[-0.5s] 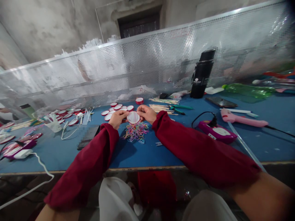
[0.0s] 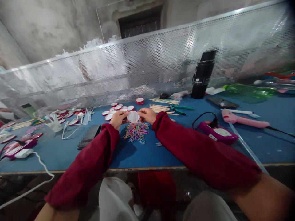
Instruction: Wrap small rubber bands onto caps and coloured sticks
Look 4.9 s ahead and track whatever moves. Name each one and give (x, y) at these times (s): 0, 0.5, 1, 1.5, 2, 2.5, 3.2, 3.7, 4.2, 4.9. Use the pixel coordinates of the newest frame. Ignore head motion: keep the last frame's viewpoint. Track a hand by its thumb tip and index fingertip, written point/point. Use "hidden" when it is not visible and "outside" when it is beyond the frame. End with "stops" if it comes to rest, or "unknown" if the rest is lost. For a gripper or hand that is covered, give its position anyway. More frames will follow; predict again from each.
left hand: (130, 112)/(129, 113) (131, 112)/(131, 112) (130, 112)/(131, 113) (132, 113)/(132, 109) (136, 123)/(134, 107) (136, 123)/(134, 108) (136, 122)/(134, 107) (135, 120)/(134, 107) stops

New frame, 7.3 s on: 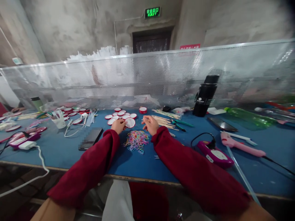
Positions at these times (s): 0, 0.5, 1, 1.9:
right hand: (143, 117)/(143, 117) (145, 116)/(145, 117) (153, 113)/(149, 117) (148, 114)/(147, 121)

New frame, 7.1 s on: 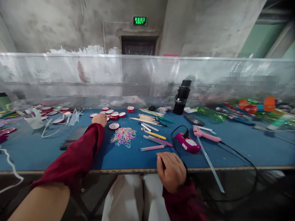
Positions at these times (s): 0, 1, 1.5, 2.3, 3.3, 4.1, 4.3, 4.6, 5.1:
pale wooden stick: hidden hidden hidden (129, 121) (124, 114) (122, 113) (124, 112) (120, 111) (120, 112)
left hand: (107, 116)/(107, 118) (122, 113)/(124, 116) (122, 113)/(124, 116) (127, 112)/(129, 114) (127, 112)/(128, 116) (127, 112)/(120, 119) (127, 111)/(121, 119) (122, 108)/(120, 118) (123, 110)/(118, 117)
right hand: (159, 157)/(157, 156) (146, 112)/(148, 115) unknown

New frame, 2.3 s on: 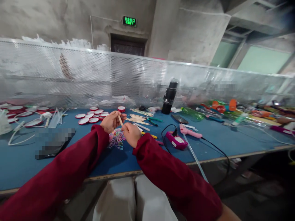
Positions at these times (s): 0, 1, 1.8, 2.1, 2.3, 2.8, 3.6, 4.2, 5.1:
pale wooden stick: (121, 121) (116, 114) (114, 113) (116, 111) (112, 111) (111, 111) (108, 109) (95, 106) (110, 109)
left hand: (119, 112)/(120, 114) (119, 112)/(120, 116) (118, 112)/(111, 119) (119, 110)/(112, 119) (114, 108)/(111, 118) (115, 109)/(109, 117) (110, 105)/(110, 114) (97, 102)/(101, 110) (112, 108)/(114, 112)
right hand: (123, 126)/(122, 131) (152, 146)/(150, 145) (153, 146)/(152, 147) (153, 146)/(152, 148) (153, 146)/(151, 148) (152, 146)/(151, 148) (152, 146)/(151, 148) (153, 146)/(152, 148) (147, 126)/(147, 128)

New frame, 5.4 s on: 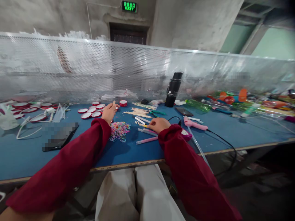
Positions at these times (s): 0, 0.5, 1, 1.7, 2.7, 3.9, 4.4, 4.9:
pale wooden stick: (114, 104) (117, 107) (117, 108) (124, 112) (126, 110) (124, 112) (127, 115) (129, 119)
white marker pen: (140, 120) (140, 120) (138, 118) (132, 113) (141, 109) (137, 112) (135, 111) (140, 109)
left hand: (117, 103)/(119, 107) (121, 107)/(121, 111) (122, 107)/(122, 113) (128, 112)/(127, 118) (132, 111)/(130, 118) (127, 113)/(127, 114) (131, 116)/(130, 118) (132, 118)/(131, 120)
right hand: (147, 126)/(150, 127) (150, 118)/(149, 118) (137, 119)/(141, 120) (135, 113)/(135, 112) (133, 113)/(133, 106) (133, 113)/(133, 109) (131, 114)/(131, 108) (133, 109)/(135, 106)

